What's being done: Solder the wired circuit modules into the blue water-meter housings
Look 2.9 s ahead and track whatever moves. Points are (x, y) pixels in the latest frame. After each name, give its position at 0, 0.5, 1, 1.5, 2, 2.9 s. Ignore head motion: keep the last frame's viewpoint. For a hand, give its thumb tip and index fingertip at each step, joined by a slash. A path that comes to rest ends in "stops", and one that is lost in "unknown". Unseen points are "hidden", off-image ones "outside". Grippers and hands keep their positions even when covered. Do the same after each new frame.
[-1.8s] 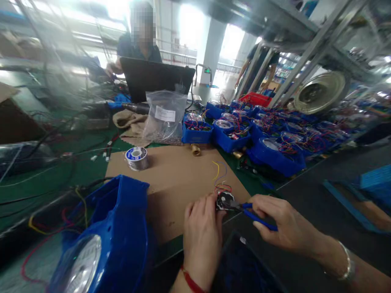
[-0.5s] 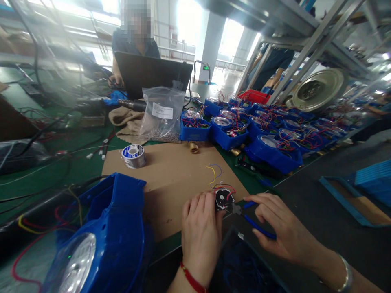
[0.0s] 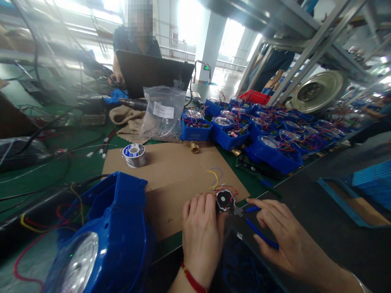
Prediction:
blue-handled cutting pliers: (249, 217) (251, 226) (249, 232) (273, 221) (261, 224) (281, 194)
left hand: (219, 209)/(219, 205) (221, 212)/(216, 209) (219, 213)/(216, 207) (219, 213)/(215, 206) (219, 212)/(214, 206) (220, 212)/(213, 198)
right hand: (258, 231)/(261, 231) (260, 241)/(264, 241) (257, 245)/(256, 246) (269, 231)/(271, 238) (266, 235)/(269, 235) (273, 200)/(273, 202)

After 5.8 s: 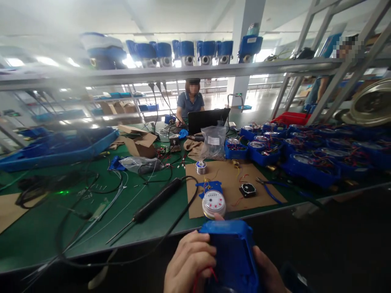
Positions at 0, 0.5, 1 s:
blue water-meter housing: (229, 256) (233, 269) (238, 282)

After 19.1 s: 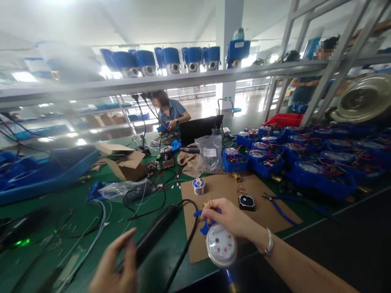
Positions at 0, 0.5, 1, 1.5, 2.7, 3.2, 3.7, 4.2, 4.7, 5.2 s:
blue-handled cutting pliers: (279, 204) (282, 204) (283, 206) hidden (236, 223) (239, 225) (237, 223) (269, 198) (239, 227) (242, 227)
white-dial water meter with brass fittings: (221, 243) (222, 240) (223, 232) (223, 232) (219, 233) (221, 234) (221, 234) stops
left hand: (136, 240)/(131, 229) (209, 205)/(208, 210) (205, 199)/(202, 205) (210, 201)/(206, 214) (217, 205)/(215, 220) (219, 205)/(217, 219) (219, 206)/(219, 217) (213, 208)/(213, 220) (219, 208)/(218, 218) (221, 208)/(219, 220)
right hand: (203, 211)/(202, 220) (276, 206)/(275, 202) (285, 210)/(283, 208) unknown

